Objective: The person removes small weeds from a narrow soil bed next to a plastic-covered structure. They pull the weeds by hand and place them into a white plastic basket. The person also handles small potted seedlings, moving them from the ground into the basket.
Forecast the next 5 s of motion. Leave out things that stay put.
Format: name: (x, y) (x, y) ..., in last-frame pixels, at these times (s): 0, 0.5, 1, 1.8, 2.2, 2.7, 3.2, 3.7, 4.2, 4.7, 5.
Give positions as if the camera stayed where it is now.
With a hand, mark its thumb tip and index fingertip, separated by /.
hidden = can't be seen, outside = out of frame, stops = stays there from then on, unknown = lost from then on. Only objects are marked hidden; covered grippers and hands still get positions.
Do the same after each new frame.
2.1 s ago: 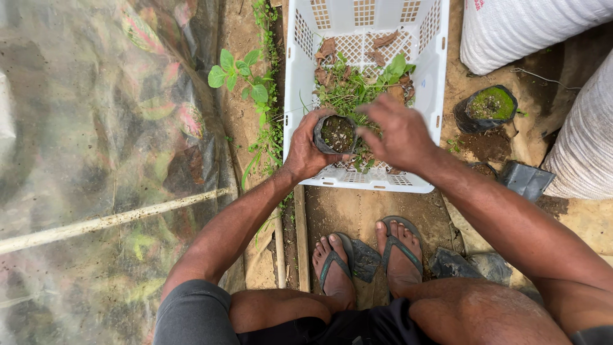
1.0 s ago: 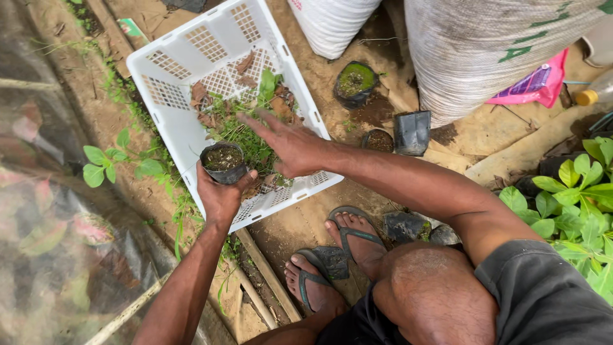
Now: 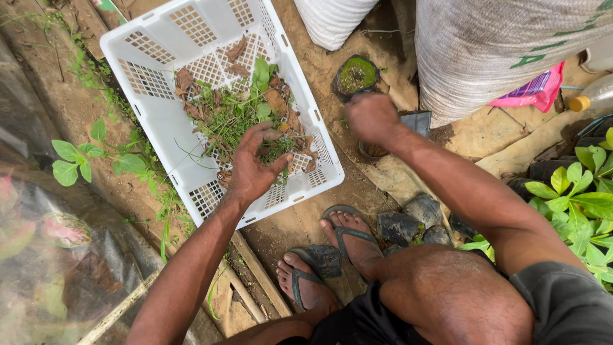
white plastic basket: (222, 110) (222, 110) (222, 110) (235, 124) (226, 64) (197, 101) stops
small black seedling pot: (382, 94) (380, 104) (379, 111) stops
left hand: (289, 158)/(279, 135) (272, 159)/(263, 143) (295, 218)/(289, 211) (224, 200)/(213, 191) (178, 123)/(166, 117) (201, 206)/(202, 214) (259, 267)/(244, 265) (278, 263)/(265, 259) (285, 269)/(272, 263) (280, 260)/(269, 257) (262, 258)/(258, 263)
right hand: (349, 121)/(346, 116) (351, 107)/(353, 103) (389, 67)/(387, 60) (320, 100)/(317, 85) (281, 3)/outside (246, 129)/(248, 133) (235, 202)/(235, 202) (247, 248)/(237, 252) (233, 228)/(233, 229) (229, 226)/(229, 224) (230, 235)/(235, 234)

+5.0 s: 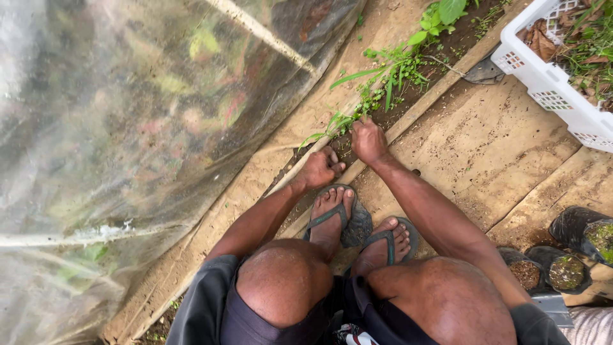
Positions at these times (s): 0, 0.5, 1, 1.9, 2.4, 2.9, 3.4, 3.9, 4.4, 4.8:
bunch of small weeds and grass: (328, 130) (329, 130) (317, 132) (338, 139) (318, 126) (333, 114) (331, 123) (354, 137) (337, 108) (348, 106)
bunch of small leafy weeds: (369, 101) (369, 101) (369, 101) (376, 116) (359, 113) (398, 119) (367, 107) (403, 99) (378, 108) (376, 101)
left hand: (344, 168)/(335, 165) (332, 138)/(331, 135) (324, 135)/(321, 135) (337, 149)/(339, 137) (328, 140)/(327, 139) (345, 129)/(332, 120) (342, 124)/(342, 120) (350, 146)/(347, 137) (347, 112)/(343, 101) (351, 111)/(351, 95)
right hand: (355, 128)/(356, 132) (346, 129)/(343, 125) (354, 136)/(350, 131) (366, 118)/(366, 116) (357, 113)/(348, 113) (388, 115)/(389, 110) (363, 109)/(375, 96) (404, 91)/(400, 91) (372, 116)/(376, 109) (366, 117)/(393, 92)

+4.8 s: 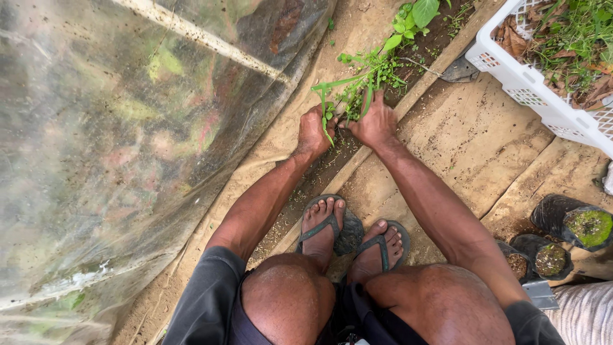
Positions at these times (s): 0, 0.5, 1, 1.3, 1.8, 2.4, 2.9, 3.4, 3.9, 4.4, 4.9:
bunch of small weeds and grass: (327, 113) (327, 90) (320, 89) (318, 76) (328, 72) (314, 107) (305, 101) (345, 139) (327, 126) (336, 152) (308, 130)
bunch of small leafy weeds: (354, 103) (359, 96) (414, 93) (379, 100) (398, 89) (366, 95) (356, 114) (404, 93) (375, 89) (348, 145) (333, 141)
left hand: (331, 121)/(330, 105) (343, 103)/(338, 91) (333, 93)/(332, 93) (337, 80)/(339, 79) (343, 76)/(340, 74) (329, 115)/(328, 105) (324, 105)/(321, 102) (329, 128)/(333, 129) (332, 120)/(326, 120) (317, 145)/(322, 149) (310, 127)/(304, 131)
right hand: (346, 124)/(371, 97) (357, 108)/(362, 98) (397, 94)/(398, 90) (380, 108)/(382, 89) (386, 99)/(386, 96) (368, 97)/(366, 94) (352, 119)/(355, 114) (395, 98)/(396, 95) (369, 99)/(365, 103) (347, 152)/(349, 140) (348, 151)/(336, 142)

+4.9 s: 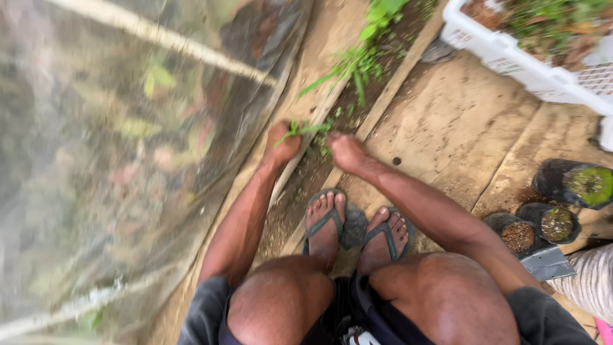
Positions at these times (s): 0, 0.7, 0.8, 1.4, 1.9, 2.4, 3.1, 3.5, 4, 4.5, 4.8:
white plastic basket: (536, 40) (536, 40) (536, 40) outside outside outside outside stops
bunch of small weeds and grass: (299, 130) outside outside hidden hidden hidden hidden hidden hidden hidden hidden
bunch of small leafy weeds: (326, 139) outside outside hidden hidden hidden hidden hidden hidden hidden hidden
handful of leafy weeds and grass blades: hidden hidden hidden hidden hidden hidden hidden hidden outside (413, 14) outside
left hand: (300, 127)/(295, 133) outside outside outside/(452, 9) (484, 30)/(473, 27) outside (367, 2)/outside (366, 13)/outside (355, 15)/outside (372, 42)/(364, 23) (403, 32)/outside
right hand: (340, 147)/(328, 140) (592, 23)/outside (602, 49)/outside (589, 88)/(581, 89) (543, 154)/(535, 153) (530, 146)/(530, 154) (447, 5)/outside (400, 7)/(396, 7) (431, 4)/outside (409, 26)/(407, 26) (431, 7)/outside

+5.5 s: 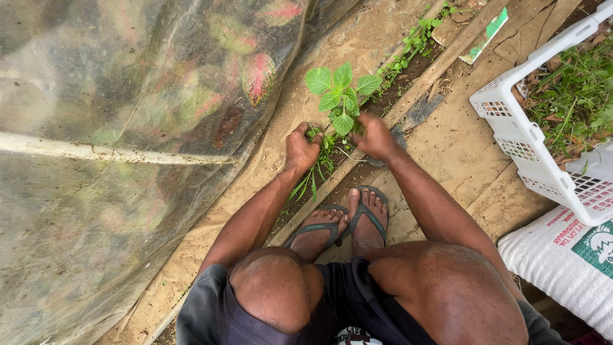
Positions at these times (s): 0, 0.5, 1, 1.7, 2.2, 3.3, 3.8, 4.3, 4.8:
handful of leafy weeds and grass blades: (355, 126) (363, 123) (404, 99) (325, 149) (386, 113) (364, 125) (321, 147) (331, 155) (344, 137)
left hand: (320, 136)/(319, 128) (326, 141)/(325, 127) (329, 142)/(329, 129) (312, 139)/(310, 130) (310, 142)/(311, 136) (305, 143)/(308, 136) (310, 141)/(311, 137) (308, 141)/(309, 135) (300, 140)/(303, 136)
right hand: (353, 133)/(353, 124) (355, 128)/(354, 129) (380, 122)/(379, 112) (327, 142)/(327, 140) (366, 128)/(372, 121) (353, 139)/(355, 133) (345, 150)/(338, 148) (352, 154)/(346, 147) (342, 160)/(348, 140)

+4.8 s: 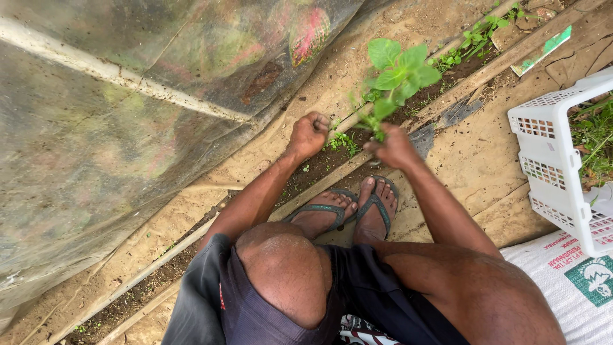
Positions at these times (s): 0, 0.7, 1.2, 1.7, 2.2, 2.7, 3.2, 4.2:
handful of leafy weeds and grass blades: (374, 123) (364, 124) (379, 118) (325, 140) (343, 139) (369, 114) (387, 101) (416, 94)
left hand: (324, 116)/(328, 112) (326, 143)/(329, 132) (322, 139)/(329, 129) (318, 140)/(317, 131) (309, 135)/(314, 128) (320, 119)/(320, 125) (328, 118)/(325, 107) (336, 105)/(338, 108)
right hand: (366, 146)/(375, 127) (358, 145)/(368, 130) (358, 129)/(364, 125) (347, 145)/(340, 137) (351, 149)/(351, 139) (354, 129)/(362, 115) (362, 110)/(366, 100) (397, 108)/(399, 101)

